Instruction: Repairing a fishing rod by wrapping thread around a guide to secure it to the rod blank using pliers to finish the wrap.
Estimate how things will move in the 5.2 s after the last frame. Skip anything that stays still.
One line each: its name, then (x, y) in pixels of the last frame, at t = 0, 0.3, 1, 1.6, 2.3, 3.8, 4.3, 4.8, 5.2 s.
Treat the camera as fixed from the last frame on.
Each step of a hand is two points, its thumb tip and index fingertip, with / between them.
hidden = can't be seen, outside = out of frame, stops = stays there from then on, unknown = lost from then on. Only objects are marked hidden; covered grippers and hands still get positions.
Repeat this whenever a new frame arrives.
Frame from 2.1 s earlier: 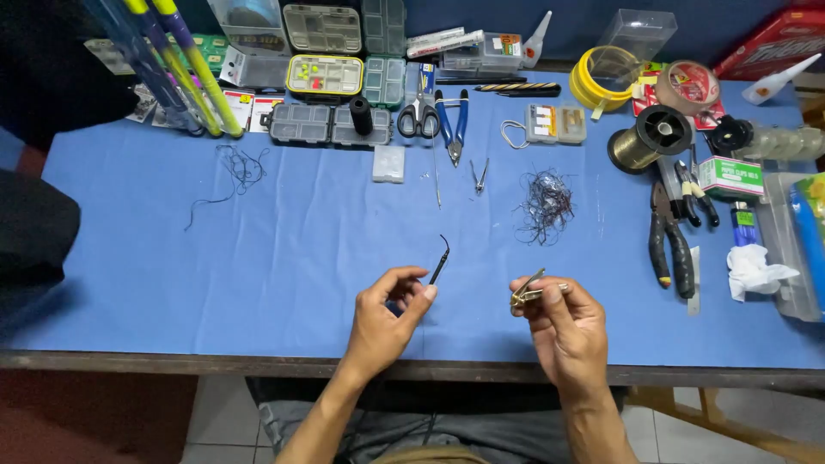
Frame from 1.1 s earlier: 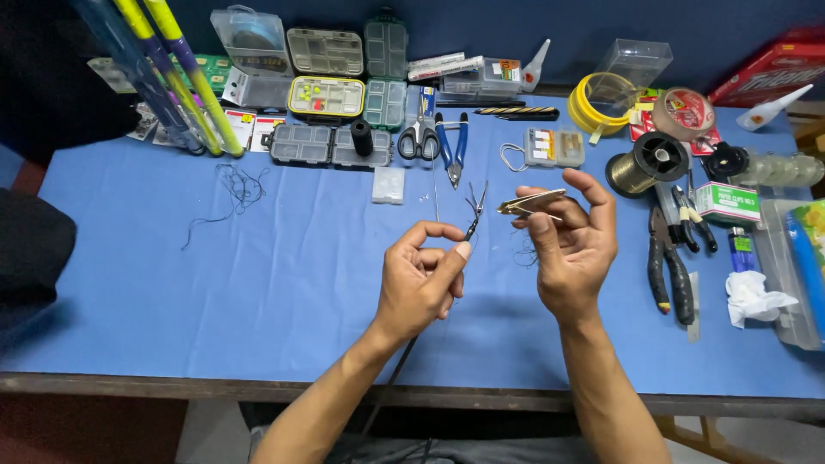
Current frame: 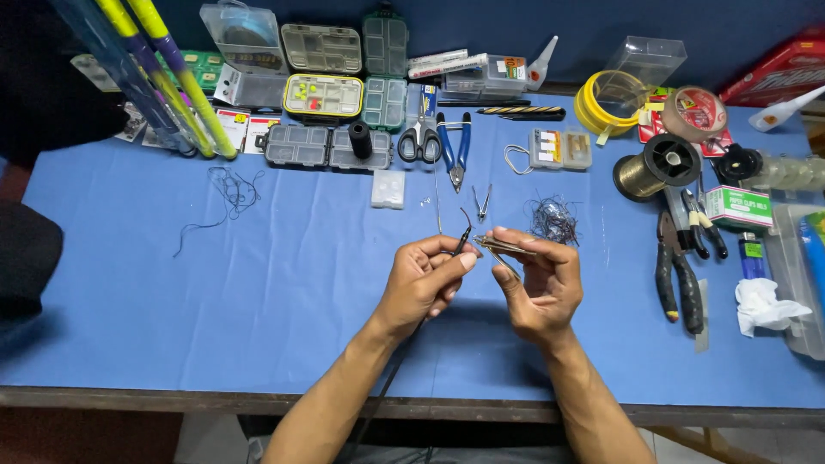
black fishing rod: (402, 361) (401, 359) (404, 357) (404, 357) (405, 357) (391, 361) (310, 357) (262, 371) (284, 381)
large silver nail clipper: (504, 249) (502, 249) (496, 251) (494, 252) (494, 252) (491, 249) (586, 285) (652, 302) (598, 298)
single strand of black thread: hidden hidden hidden hidden hidden hidden (468, 271) (476, 278) (483, 300)
left hand: (471, 259)/(473, 254) (473, 262)/(475, 261) (472, 263)/(476, 264) (472, 263)/(476, 266) (475, 263)/(478, 264) (469, 265)/(469, 262) (382, 235)/(382, 231) (328, 236)/(331, 240) (357, 255)/(321, 194)
right hand: (492, 269)/(524, 246) (493, 270)/(523, 250) (489, 274)/(518, 252) (490, 273)/(517, 256) (492, 272)/(517, 255) (487, 275)/(492, 242) (570, 298)/(580, 274) (621, 311)/(645, 299) (575, 307)/(589, 295)

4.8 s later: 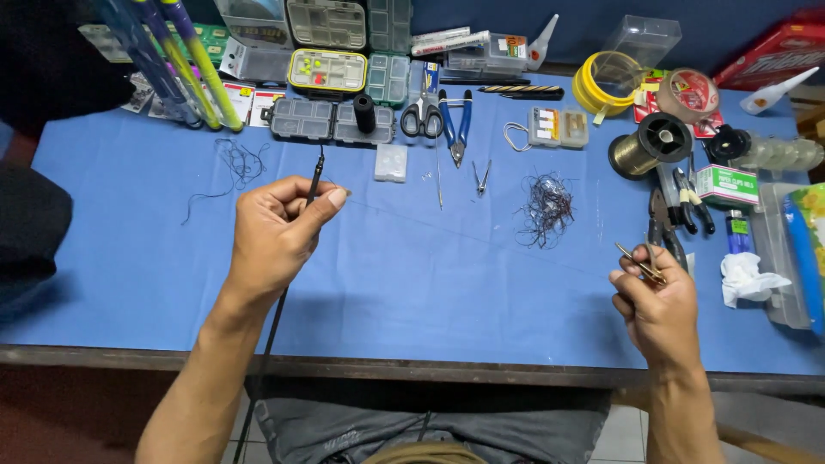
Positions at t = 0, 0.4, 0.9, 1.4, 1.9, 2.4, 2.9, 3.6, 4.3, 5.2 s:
black fishing rod: (277, 318) (299, 328) (350, 329) (406, 312) (402, 311) (405, 311) (404, 311) (404, 312) (403, 313) (395, 315)
large silver nail clipper: (643, 266) (593, 264) (603, 226) (520, 186) (495, 218) (491, 218) (491, 218) (490, 219) (514, 201) (458, 269)
single strand of black thread: (480, 235) (484, 262) (479, 246) stops
left hand: (339, 193)/(341, 198) (368, 209)/(333, 154) (403, 214)/(398, 227) (460, 212)/(464, 221) (457, 214)/(466, 220) (458, 218)/(467, 223) (458, 219)/(466, 224) (457, 219)/(466, 224) (455, 216)/(467, 220) (442, 214)/(460, 217)
right hand: (614, 275)/(638, 263) (571, 271)/(584, 262) (615, 214)/(596, 227) (519, 191)/(546, 158) (477, 235)/(513, 220) (477, 237)/(511, 224) (479, 237)/(511, 227) (480, 237)/(509, 228) (499, 215)/(536, 205) (437, 270)/(451, 271)

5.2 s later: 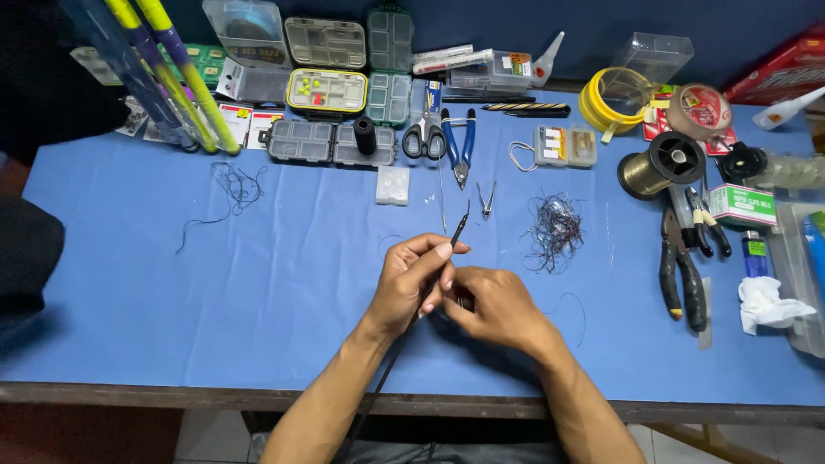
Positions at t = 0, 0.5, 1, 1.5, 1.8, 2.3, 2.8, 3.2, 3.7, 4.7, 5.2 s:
black fishing rod: (397, 353) (393, 352) (405, 370) (410, 360) (407, 363) (407, 359) (420, 279) (424, 261) (438, 256) (407, 350) (393, 353)
large silver nail clipper: (463, 299) (464, 332) stops
left hand: (446, 245)/(464, 247) (449, 252)/(457, 239) (465, 268)/(472, 253) (439, 253)/(442, 251) (425, 246)/(433, 255) (332, 393)/(353, 393) outside outside outside (386, 409)/(391, 402) (385, 397)/(389, 381)
right hand: (441, 301)/(455, 301) (466, 303)/(467, 293) (492, 223)/(472, 228) (495, 240)/(468, 232) (459, 270)/(446, 274) (463, 255)/(458, 266) (485, 148)/(479, 161) (519, 59)/(510, 79) (509, 131)/(491, 135) (430, 315)/(426, 291) (419, 316)/(407, 308)

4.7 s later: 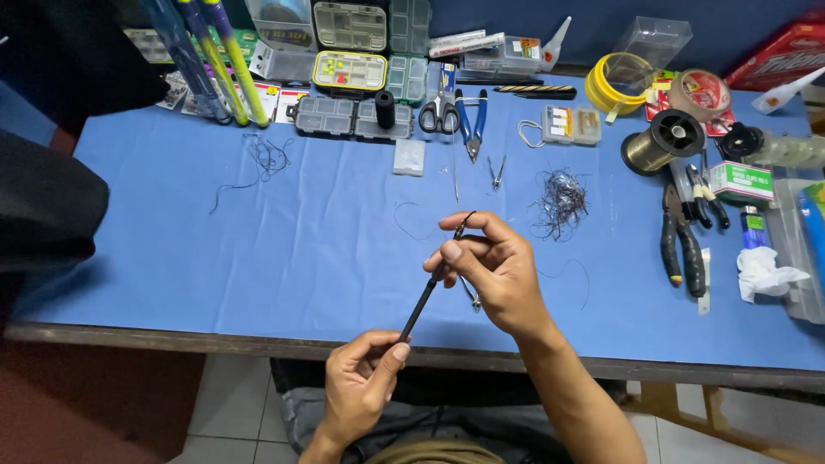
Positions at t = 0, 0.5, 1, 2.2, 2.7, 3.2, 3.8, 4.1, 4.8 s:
black fishing rod: (420, 304) (408, 309) (401, 312) (389, 337) stops
small dark metal nail clipper: (496, 175) (496, 175) (496, 175) (496, 175) (496, 175) (486, 164) (476, 152) (469, 152) (465, 155)
left hand: (402, 348)/(407, 343) (401, 338)/(405, 327) (398, 338)/(400, 315) (378, 283)/(389, 274) (375, 187)/(383, 192) (379, 145)/(387, 151) (365, 149)/(371, 152) stops
right hand: (446, 247)/(442, 231) (436, 256)/(424, 252) (445, 253)/(421, 257) (595, 236)/(573, 237) (494, 185)/(489, 178) (494, 171)/(502, 172) (480, 143)/(491, 130) (471, 150)/(478, 130) (466, 158)/(469, 137)

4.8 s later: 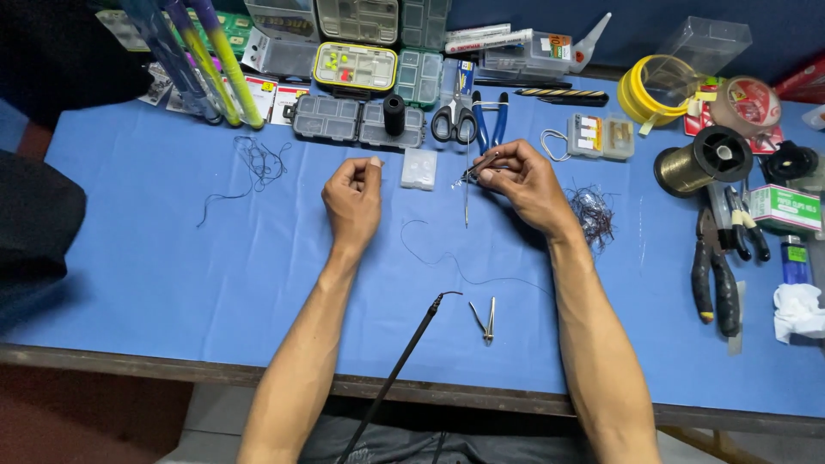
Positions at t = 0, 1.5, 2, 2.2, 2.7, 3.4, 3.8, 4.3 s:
small dark metal nail clipper: (481, 169) (447, 198) (492, 163) (495, 174) (475, 169) stops
long thin metal needle: (467, 198) (424, 175) (351, 165) (357, 166) (367, 155) (373, 152) stops
left hand: (372, 163)/(380, 168) (424, 212)/(427, 207) (354, 186)/(354, 188) (363, 194)/(359, 182) (368, 192)/(361, 180) (369, 184)/(358, 180) (364, 180)/(357, 181) (364, 180)/(358, 181)
right hand: (482, 174)/(487, 150) (421, 185)/(421, 192) (502, 150)/(502, 145) (489, 157)/(505, 139) (471, 172)/(484, 145) (474, 174)/(482, 151) stops

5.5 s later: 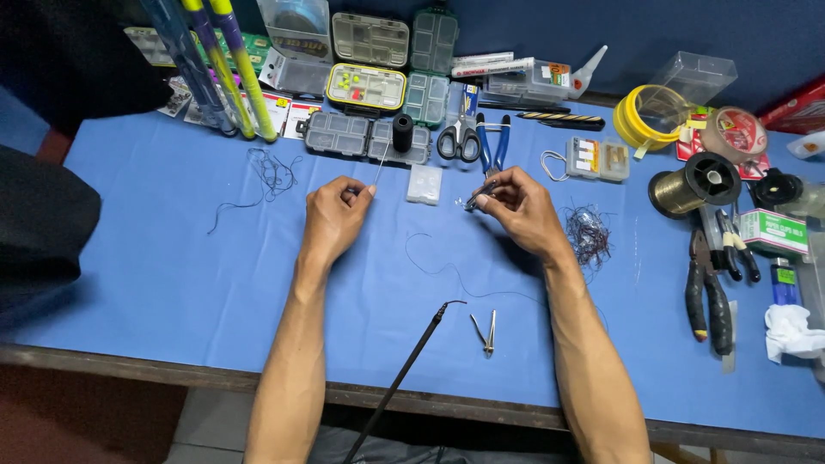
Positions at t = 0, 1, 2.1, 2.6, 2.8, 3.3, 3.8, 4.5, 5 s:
small dark metal nail clipper: (482, 195) (481, 195) (480, 197) (480, 197) (480, 197) (482, 198) (457, 190) stops
long thin metal needle: (382, 165) (381, 165) (381, 166) (381, 165) (382, 166) (382, 165) (374, 183) stops
left hand: (371, 191)/(365, 193) (372, 192)/(366, 194) (371, 192)/(366, 194) (371, 192)/(366, 196) (371, 192)/(366, 194) (371, 192)/(366, 195) (322, 160)/(362, 191) (348, 169)/(354, 181) (349, 171)/(355, 181)
right hand: (478, 199)/(486, 181) (479, 201)/(488, 181) (477, 203)/(488, 186) (475, 204)/(486, 187) (475, 203)/(487, 187) (477, 201)/(488, 187) (450, 194)/(460, 184) (445, 194)/(454, 185) (445, 195)/(454, 186)

